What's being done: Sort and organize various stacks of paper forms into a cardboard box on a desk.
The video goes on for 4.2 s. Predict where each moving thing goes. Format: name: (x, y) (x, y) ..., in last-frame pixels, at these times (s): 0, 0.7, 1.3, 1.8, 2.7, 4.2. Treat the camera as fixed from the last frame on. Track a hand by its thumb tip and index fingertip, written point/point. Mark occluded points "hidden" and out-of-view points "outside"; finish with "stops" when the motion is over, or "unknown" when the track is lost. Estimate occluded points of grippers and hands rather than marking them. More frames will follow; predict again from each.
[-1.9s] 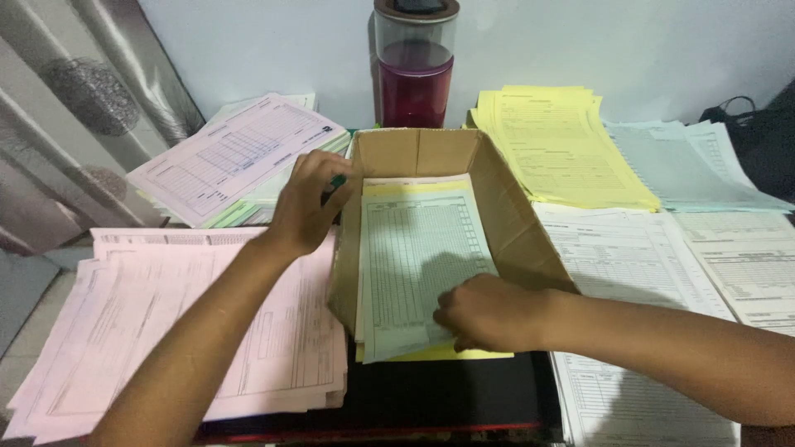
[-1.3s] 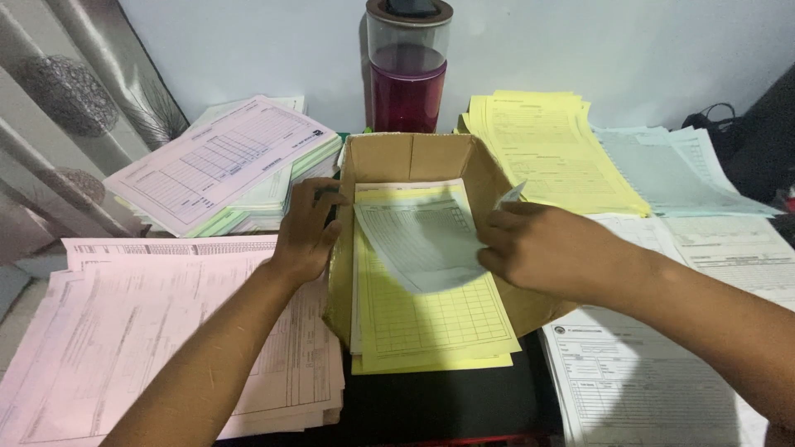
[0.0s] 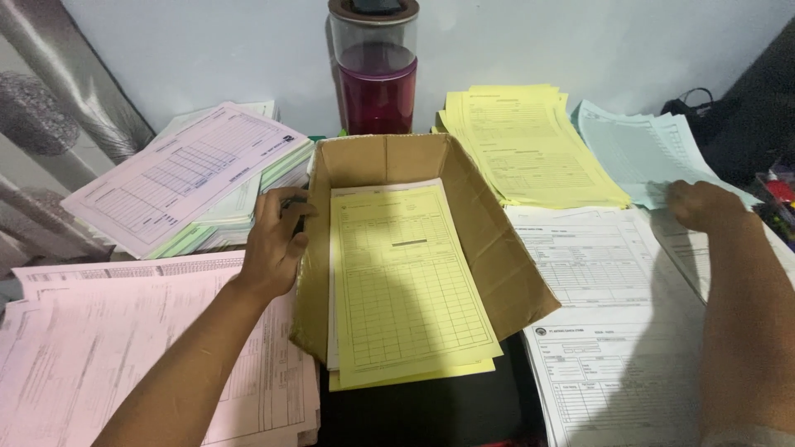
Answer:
light blue table form: (648, 155) (636, 170) stops
yellow table form: (407, 276) (407, 276) (412, 286) (411, 287) (562, 116) (536, 154)
white four-panel form: hidden hidden (384, 199) (384, 199) (384, 199) (400, 262)
left hand: (300, 233)/(316, 215) (300, 236)/(312, 213) (306, 238)/(321, 211) (315, 235)/(323, 208) (318, 229)/(322, 209) (317, 223)/(323, 221)
right hand: (678, 202)/(677, 200) (456, 330)/(429, 278) (446, 399)/(423, 348) (453, 368)/(444, 367) (602, 171)/(591, 161) (441, 342)/(405, 322)

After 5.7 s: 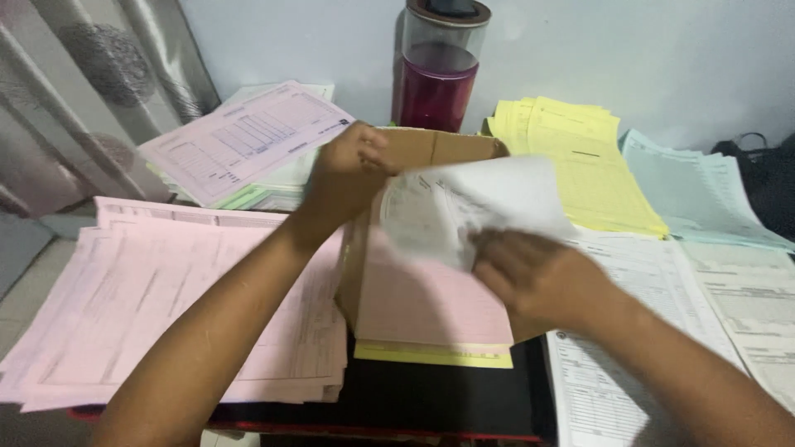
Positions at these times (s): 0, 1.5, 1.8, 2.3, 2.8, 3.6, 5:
white four-panel form: (478, 209) (632, 298) stops
pink form with small tables: (432, 296) (432, 296) (436, 254) (476, 186) (495, 72) (153, 295) (210, 285)
yellow table form: hidden hidden hidden (429, 267) (429, 267) (429, 267) (448, 249)
left hand: (381, 169)/(384, 151) (386, 171)/(391, 186) (385, 169)/(391, 189) (367, 160)/(384, 131) (338, 102)/(315, 12) (89, 209)/(68, 157) (366, 155)/(353, 123)
right hand: (492, 262)/(483, 268) (478, 363)/(455, 303) (481, 336)/(446, 313) (554, 181)/(548, 164) (703, 23)/outside (298, 303)/(331, 317) (465, 350)/(450, 304)

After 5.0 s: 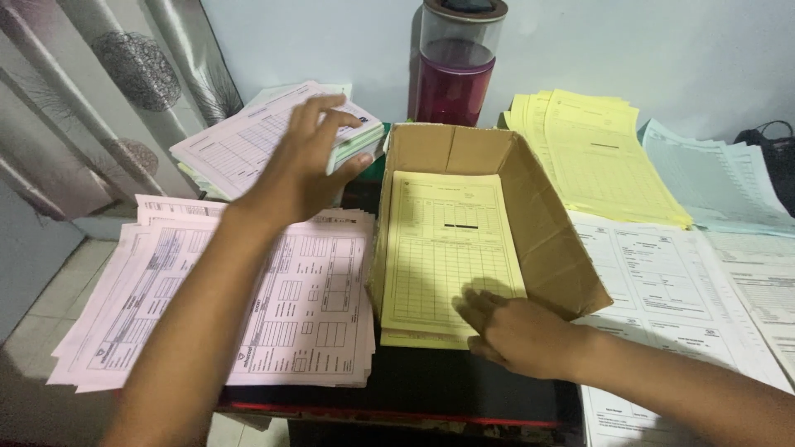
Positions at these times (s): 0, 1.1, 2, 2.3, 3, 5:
yellow table form: (452, 248) (442, 252) (604, 214) (653, 145) (601, 148) (602, 148)
pink checklist form: hidden (449, 260) (449, 260) (449, 260) (449, 260) (697, 248)
left hand: (371, 157)/(358, 125) (395, 206)/(395, 185) (373, 204)/(377, 195) (373, 201)/(379, 194) (385, 205)/(385, 198) (389, 199)/(382, 199)
right hand: (469, 347)/(455, 302) (489, 317)/(478, 313) (652, 238)/(636, 237) (703, 215)/(677, 187) (599, 198)/(605, 177) (787, 397)/outside

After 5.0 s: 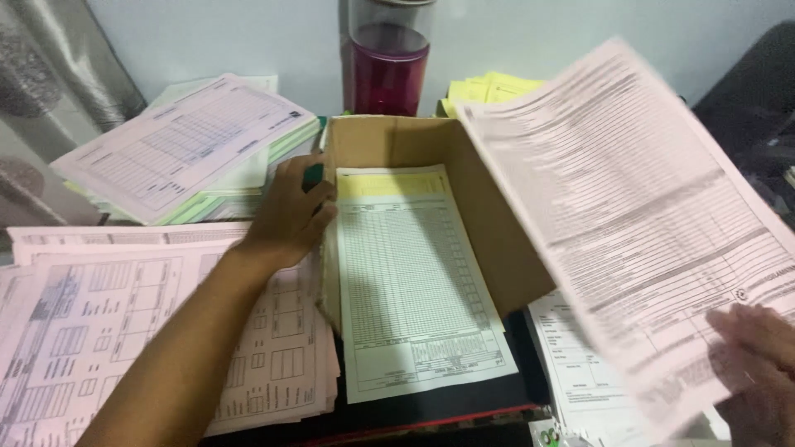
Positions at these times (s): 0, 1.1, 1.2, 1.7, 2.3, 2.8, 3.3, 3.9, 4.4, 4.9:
pink checklist form: (640, 230) (685, 287) (698, 262) (500, 221) (263, 171) (163, 328) (151, 326) (187, 256) stops
pale green grid form: (416, 292) (416, 292) (416, 292) (416, 292) (416, 292) (416, 292) (416, 292) (415, 260) (452, 243) (599, 82)
left hand: (336, 204)/(329, 203) (331, 211)/(331, 217) (329, 207)/(328, 213) (322, 213)/(331, 204) (22, 170)/(12, 125) (42, 290)/(13, 299) outside/(263, 327) (317, 379)/(313, 250) (365, 175)/(362, 182) (351, 152)/(353, 172)
right hand: (715, 351)/(730, 322) (787, 337)/(772, 316) outside unknown

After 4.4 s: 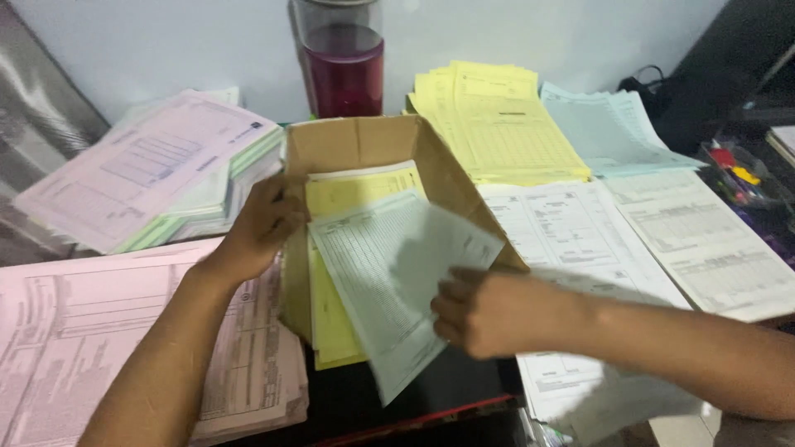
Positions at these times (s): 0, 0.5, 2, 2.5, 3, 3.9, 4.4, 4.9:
pale green grid form: (400, 279) (553, 81) (600, 112) stops
yellow lined form: (354, 196) (354, 196) (354, 196) (378, 241) (445, 163) (549, 70) (500, 100) (498, 99)
left hand: (310, 207)/(311, 212) (290, 186)/(301, 202) (292, 193)/(299, 202) (306, 189)/(308, 198) (300, 195)/(298, 201) (307, 183)/(305, 191) (307, 181)/(307, 191) (305, 177)/(305, 189)
right hand: (446, 325)/(445, 324) (631, 109)/(620, 104) (405, 339)/(381, 275) (412, 307)/(415, 301) (486, 162)/(476, 174) (524, 150)/(530, 142) (506, 146)/(495, 132) (504, 83)/(520, 48)

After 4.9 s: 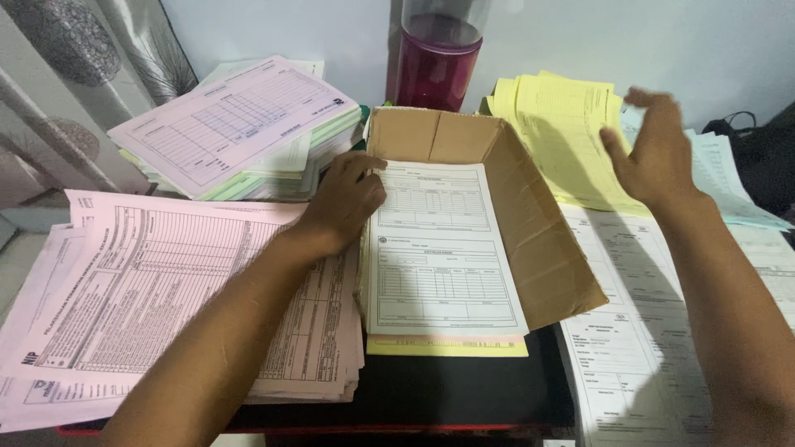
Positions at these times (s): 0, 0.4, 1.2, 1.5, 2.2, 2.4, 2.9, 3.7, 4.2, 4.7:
white two-table form: (441, 242) (436, 244) (527, 244) (702, 261) (686, 333) (686, 345) (673, 310) stops
pale green blank-backed sheet: hidden hidden (453, 259) (453, 259) (453, 259) (453, 259) (453, 259) (453, 259) (437, 237) (446, 230)
left hand: (379, 191)/(374, 202) (382, 186)/(376, 198) (388, 197)/(383, 197) (389, 193)/(386, 197) (389, 205)/(374, 201) (378, 201)/(396, 196) (375, 201)/(375, 215) (375, 196)/(386, 183) (377, 198)/(372, 196) (375, 185)/(365, 181)
right hand: (607, 131)/(633, 97) (433, 352)/(430, 286) (600, 288)/(577, 269) (779, 375)/(757, 332) (753, 439)/(728, 422) outside/(707, 427) outside/(719, 418) (595, 367)/(600, 297) (467, 330)/(461, 313) (482, 270)/(488, 252)

